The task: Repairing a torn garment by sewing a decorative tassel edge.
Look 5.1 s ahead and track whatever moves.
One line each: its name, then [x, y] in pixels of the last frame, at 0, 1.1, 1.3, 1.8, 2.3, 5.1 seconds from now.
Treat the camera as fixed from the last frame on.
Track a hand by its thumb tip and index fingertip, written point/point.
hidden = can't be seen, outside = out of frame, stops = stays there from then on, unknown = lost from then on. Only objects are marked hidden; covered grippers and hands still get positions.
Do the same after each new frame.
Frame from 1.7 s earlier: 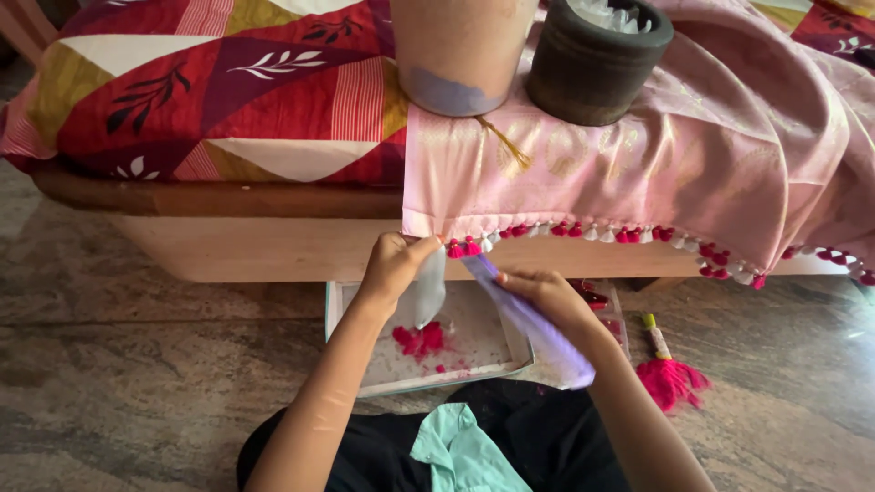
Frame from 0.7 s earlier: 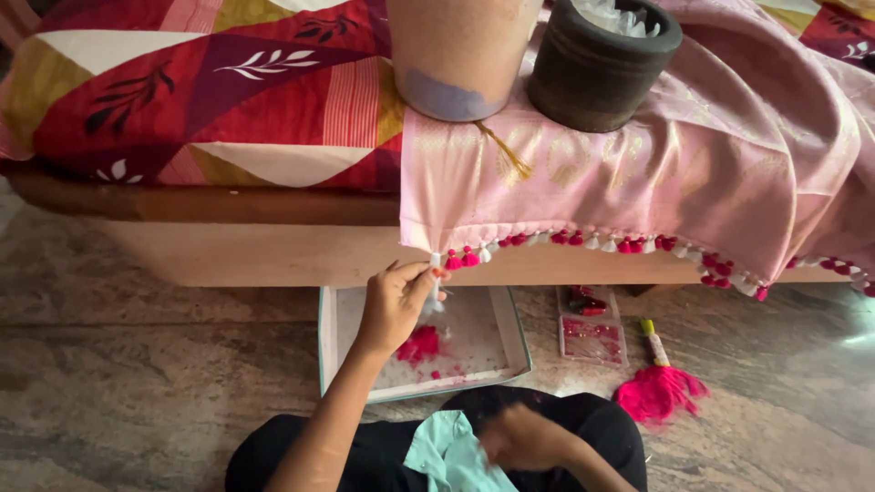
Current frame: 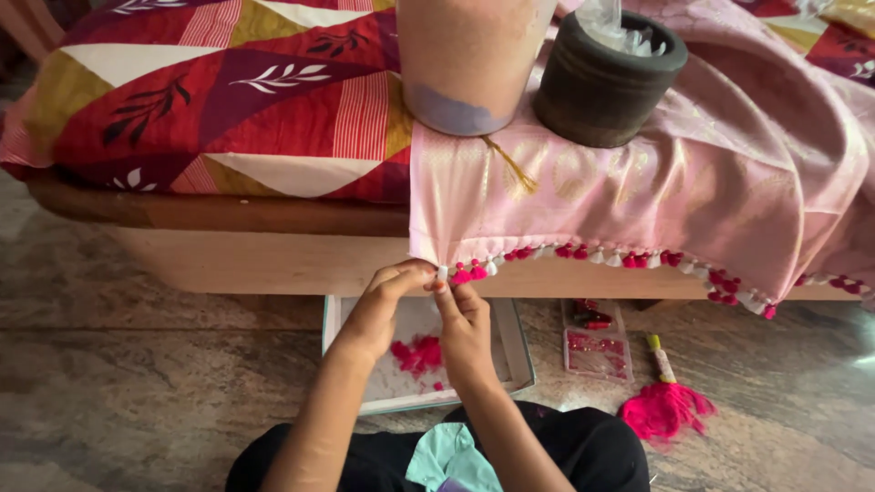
white silk thread bundle: [442, 277] [428, 322] [431, 323] [427, 314] [428, 303] [424, 304]
gold thread strand: hidden [528, 209] [520, 220] [540, 251] [574, 248] hidden
right hand: [440, 285]/[427, 285] [541, 215]/[540, 208] [533, 221]/[530, 220] [559, 257]/[558, 243] [594, 249]/[598, 242] outside

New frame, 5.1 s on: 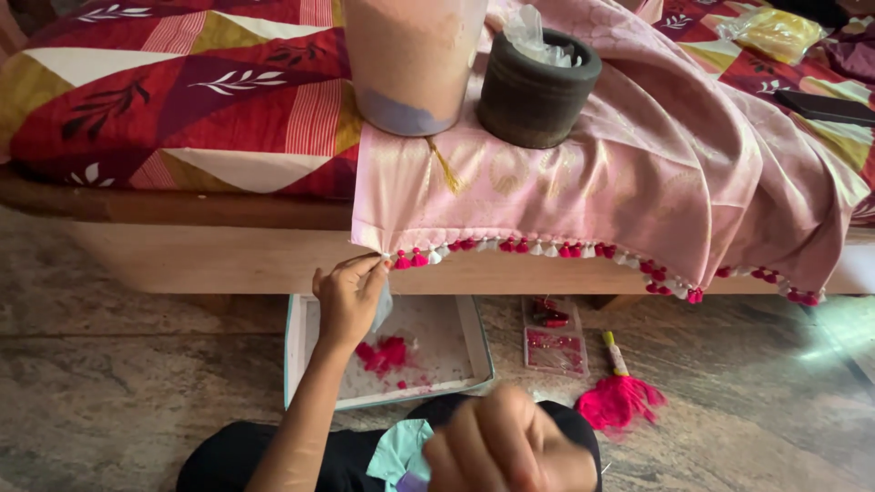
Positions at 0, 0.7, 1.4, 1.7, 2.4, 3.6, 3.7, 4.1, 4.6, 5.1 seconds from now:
white silk thread bundle: [383, 303] [385, 307] [385, 312] [388, 310] [392, 312] [382, 306] [382, 306] [393, 285] [375, 305] [376, 306]
gold thread strand: hidden hidden [587, 431] [491, 350] [400, 272] [387, 278] [382, 275] [397, 280] [384, 274] [393, 280]
left hand: [385, 266]/[386, 262] [387, 269]/[388, 267] [387, 272]/[388, 269] [391, 273]/[392, 273] [393, 275]/[397, 279] [395, 283]/[394, 282] stops
right hand: [549, 484]/[535, 490] [594, 483]/[555, 488] [590, 379]/[574, 359] [651, 346]/[628, 311] [413, 281]/[409, 275] [370, 260]/[375, 255] [361, 258]/[356, 248] [401, 290]/[400, 278] [399, 280]/[383, 270] [416, 278]/[405, 273]

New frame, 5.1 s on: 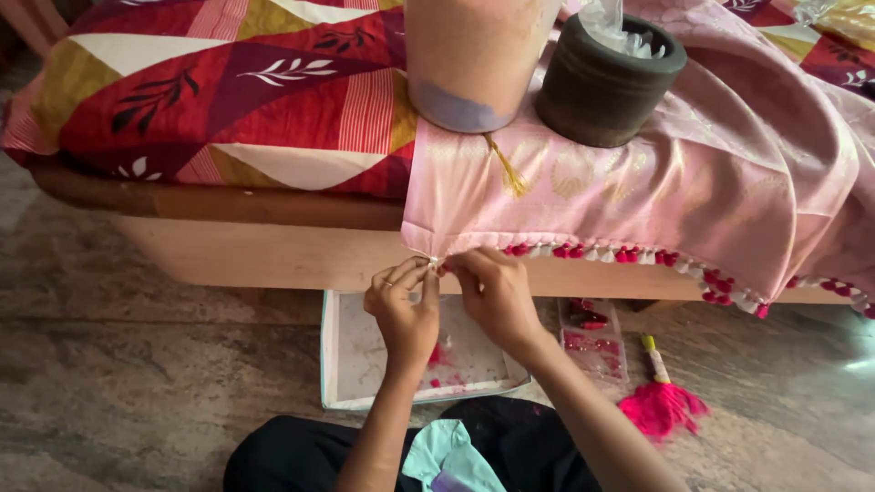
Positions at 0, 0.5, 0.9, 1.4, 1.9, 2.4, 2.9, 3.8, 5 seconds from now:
white silk thread bundle: [417, 291] [415, 291] [426, 300] [439, 312] [435, 308] [425, 302] [428, 309] [438, 303] [445, 302]
left hand: [437, 271]/[431, 266] [432, 272]/[431, 268] [434, 268]/[429, 262] [434, 271]/[439, 268] [431, 267]/[443, 273] [426, 266]/[438, 272] [430, 267]/[440, 275] [437, 265]/[436, 270] [441, 262]/[443, 252]
right hand: [461, 265]/[450, 259] [463, 277]/[453, 261] [427, 256]/[427, 255] [443, 274]/[442, 260] [447, 270]/[444, 256] [463, 276]/[457, 262] [453, 275]/[447, 263] [453, 283]/[450, 272] [468, 274]/[467, 274]

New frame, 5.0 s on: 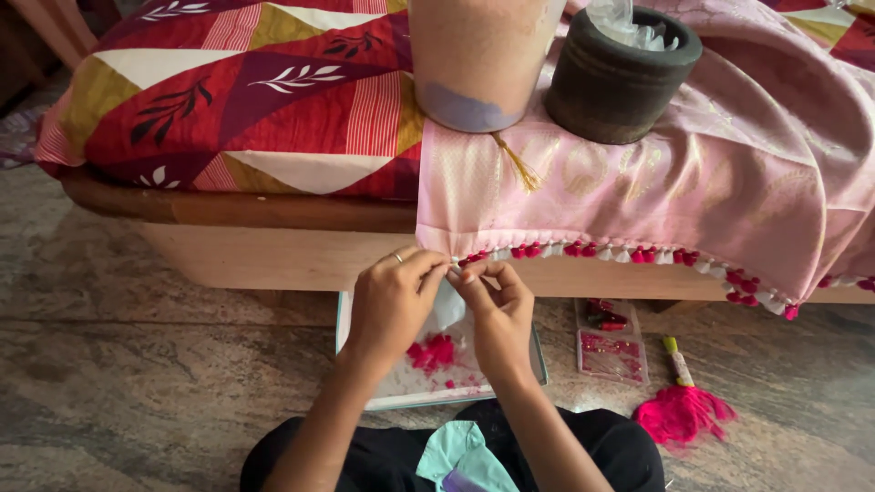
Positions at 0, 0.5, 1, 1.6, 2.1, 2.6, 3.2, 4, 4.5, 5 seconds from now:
white silk thread bundle: [446, 303] [445, 303] [444, 310] [445, 307] [444, 301] [452, 304] [446, 313] [444, 292] [447, 265] [449, 300]
gold thread strand: [453, 268] [451, 266] [454, 265] [451, 267] [447, 272] [459, 270] [447, 265] [450, 237] [448, 230] [460, 235]
left hand: [440, 263]/[442, 254] [445, 266]/[443, 263] [448, 262]/[443, 258] [441, 261]/[451, 268] [439, 257]/[442, 258] [453, 264]/[451, 271] [441, 266]/[441, 260] [443, 233]/[443, 231] [432, 225]/[428, 226] [450, 226]/[458, 253]
right hand: [469, 275]/[468, 274] [462, 271]/[463, 261] [452, 277]/[461, 257] [455, 276]/[459, 265] [468, 278]/[464, 277] [462, 280]/[464, 279] [460, 264]/[463, 258] [452, 251]/[457, 236] [472, 235]/[477, 234] [466, 239]/[470, 236]

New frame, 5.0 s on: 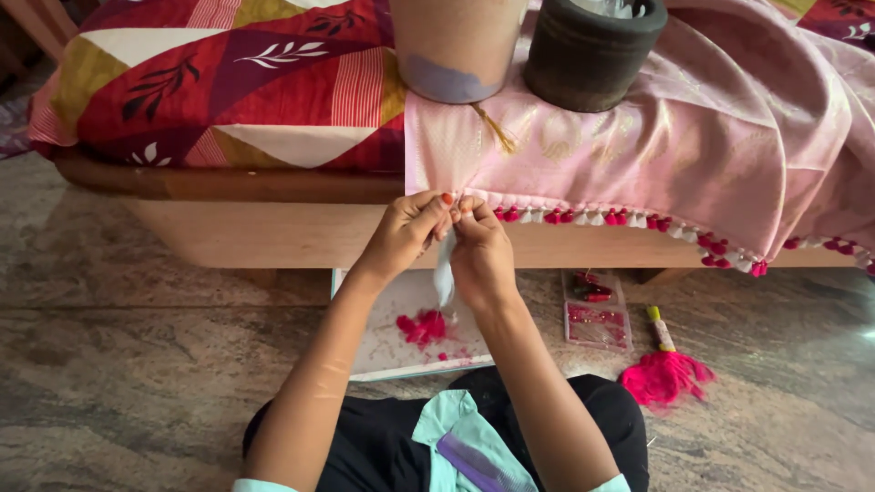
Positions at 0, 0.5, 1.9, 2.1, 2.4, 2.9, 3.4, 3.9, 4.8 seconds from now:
black-handled scissors: hidden hidden hidden outside [529, 376] [499, 311] [499, 300] [512, 306] [535, 264]
white silk thread bundle: [444, 268] [435, 264] [414, 242] [416, 245] [417, 232] [424, 249] [422, 249] [417, 221] [408, 256]
gold thread strand: [454, 206] [444, 223] [408, 212] [410, 207] [411, 202] [415, 200] [417, 207] hidden hidden
left hand: [444, 197]/[452, 223] [433, 218]/[432, 205] [408, 223]/[412, 224] [408, 219]/[410, 224] [406, 204]/[411, 212] [407, 206]/[415, 211] [411, 212]/[416, 218] [403, 214]/[400, 197] [415, 221]/[428, 229]
right hand: [460, 210]/[464, 207] [460, 225]/[459, 226] unknown

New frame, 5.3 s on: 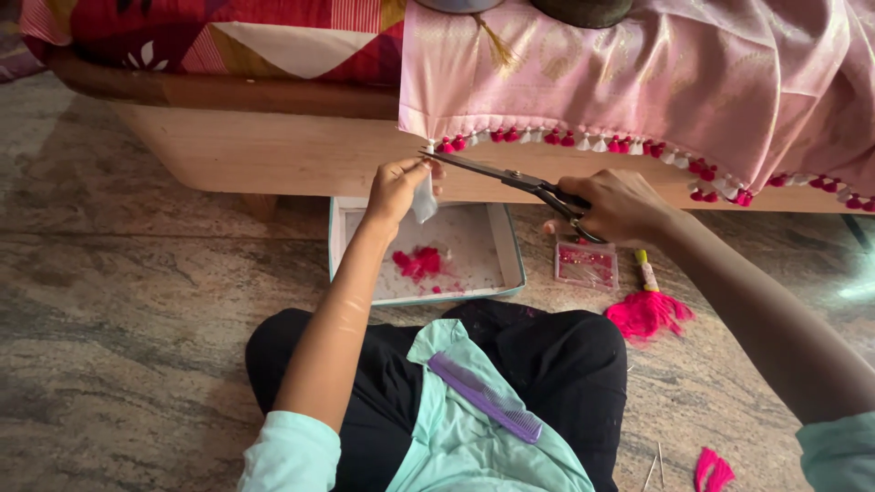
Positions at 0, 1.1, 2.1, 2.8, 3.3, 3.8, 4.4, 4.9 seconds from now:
black-handled scissors: [526, 183] [535, 181] [499, 385] [499, 385] [499, 385] [499, 385] [499, 385] hidden
white silk thread bundle: hidden hidden hidden hidden [492, 278] [443, 209] [439, 208] [440, 219]
left hand: [427, 164]/[440, 169] [422, 166]/[434, 168] [400, 170]/[410, 172] [362, 205]/[354, 201] [414, 130]/[412, 119] [425, 119]/[431, 123] [427, 122]/[432, 119] [431, 114]/[441, 122]
right hand: [543, 227]/[577, 209] [541, 233]/[566, 211] [533, 430]/[509, 413] [486, 289]/[476, 267] [490, 232]/[482, 232] [458, 151]/[452, 145] [455, 154]/[453, 153] [454, 171]/[448, 165]

